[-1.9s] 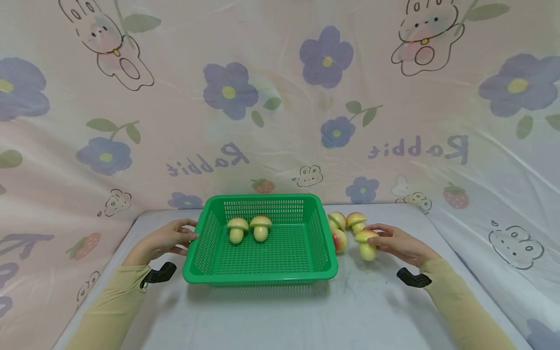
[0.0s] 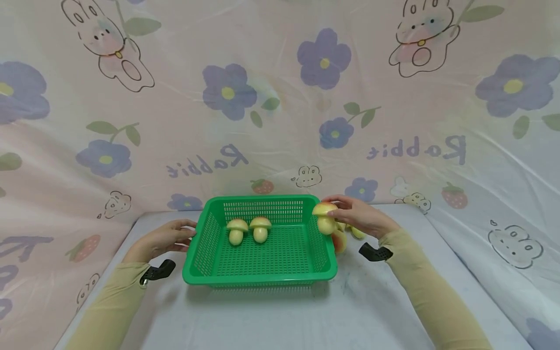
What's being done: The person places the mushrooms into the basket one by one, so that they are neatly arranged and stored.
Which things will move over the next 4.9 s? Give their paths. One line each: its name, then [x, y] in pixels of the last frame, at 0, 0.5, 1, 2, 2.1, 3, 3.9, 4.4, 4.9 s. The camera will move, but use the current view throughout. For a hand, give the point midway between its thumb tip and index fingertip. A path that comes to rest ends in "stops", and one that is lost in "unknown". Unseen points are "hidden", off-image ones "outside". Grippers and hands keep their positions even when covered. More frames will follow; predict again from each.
yellow toy mushroom with reddish cap: [326, 216] [306, 216] [298, 214] [285, 217] [284, 218] [282, 220] [281, 224] stops
right hand: [327, 210] [307, 210] [298, 207] [285, 212] [284, 212] [282, 213] [282, 218] stops

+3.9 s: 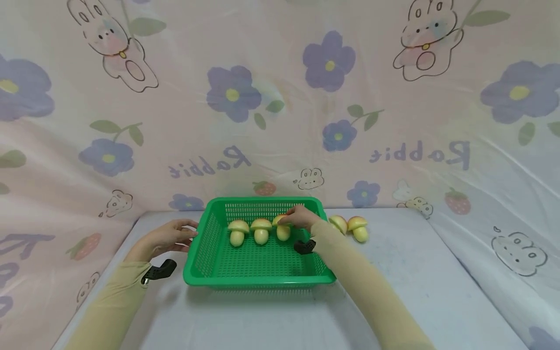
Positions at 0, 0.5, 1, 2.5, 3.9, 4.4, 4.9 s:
right hand: [283, 220] [282, 224] [284, 223] [293, 198] [357, 200] [370, 209] [377, 216]

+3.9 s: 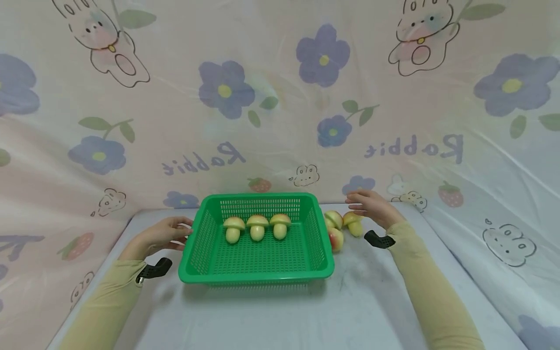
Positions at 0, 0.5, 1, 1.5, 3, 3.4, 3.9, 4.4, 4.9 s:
yellow toy mushroom with reddish cap: [353, 223] [353, 223] [353, 223] [353, 223] [354, 222] [356, 222] [361, 218] [359, 214] [356, 211]
right hand: [352, 196] [365, 204] [372, 211] [369, 213] [355, 216] [359, 217] [363, 213] [361, 209] [358, 206]

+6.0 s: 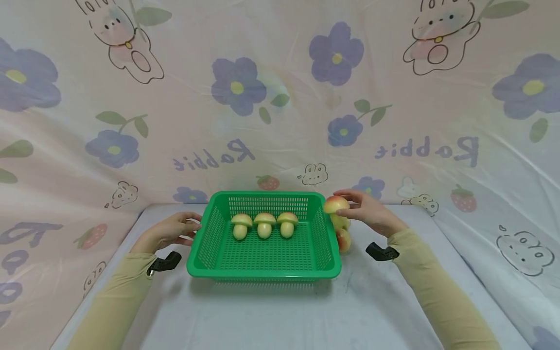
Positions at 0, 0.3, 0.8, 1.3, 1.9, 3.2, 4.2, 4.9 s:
yellow toy mushroom with reddish cap: [337, 210] [325, 213] [306, 217] [288, 220] [265, 230] [246, 244] [242, 251] [239, 251]
right hand: [337, 204] [325, 208] [306, 214] [287, 217] [262, 224] [245, 237] [243, 244] [241, 245]

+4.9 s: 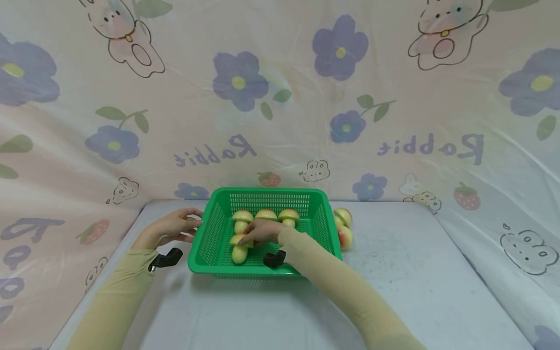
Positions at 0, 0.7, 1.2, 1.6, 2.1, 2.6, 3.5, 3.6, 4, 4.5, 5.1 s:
right hand: [242, 241] [243, 239] [243, 240] [241, 240] [241, 240] [243, 240] [254, 219] [259, 215] [284, 207] [317, 203] [349, 209]

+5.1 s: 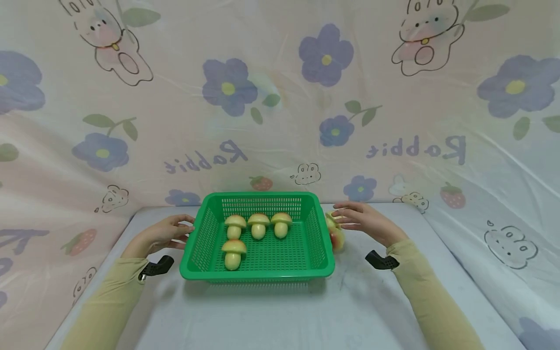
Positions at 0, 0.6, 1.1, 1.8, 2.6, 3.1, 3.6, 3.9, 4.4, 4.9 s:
yellow toy mushroom with red-topped cap: [337, 239] [337, 239] [337, 239] [337, 239] [339, 244] [341, 246] [343, 244] [346, 244] [352, 235] [353, 228]
right hand: [339, 210] [343, 228] [341, 236] [338, 239] [337, 244] [340, 246] [345, 247] [347, 246] [353, 236] [354, 227]

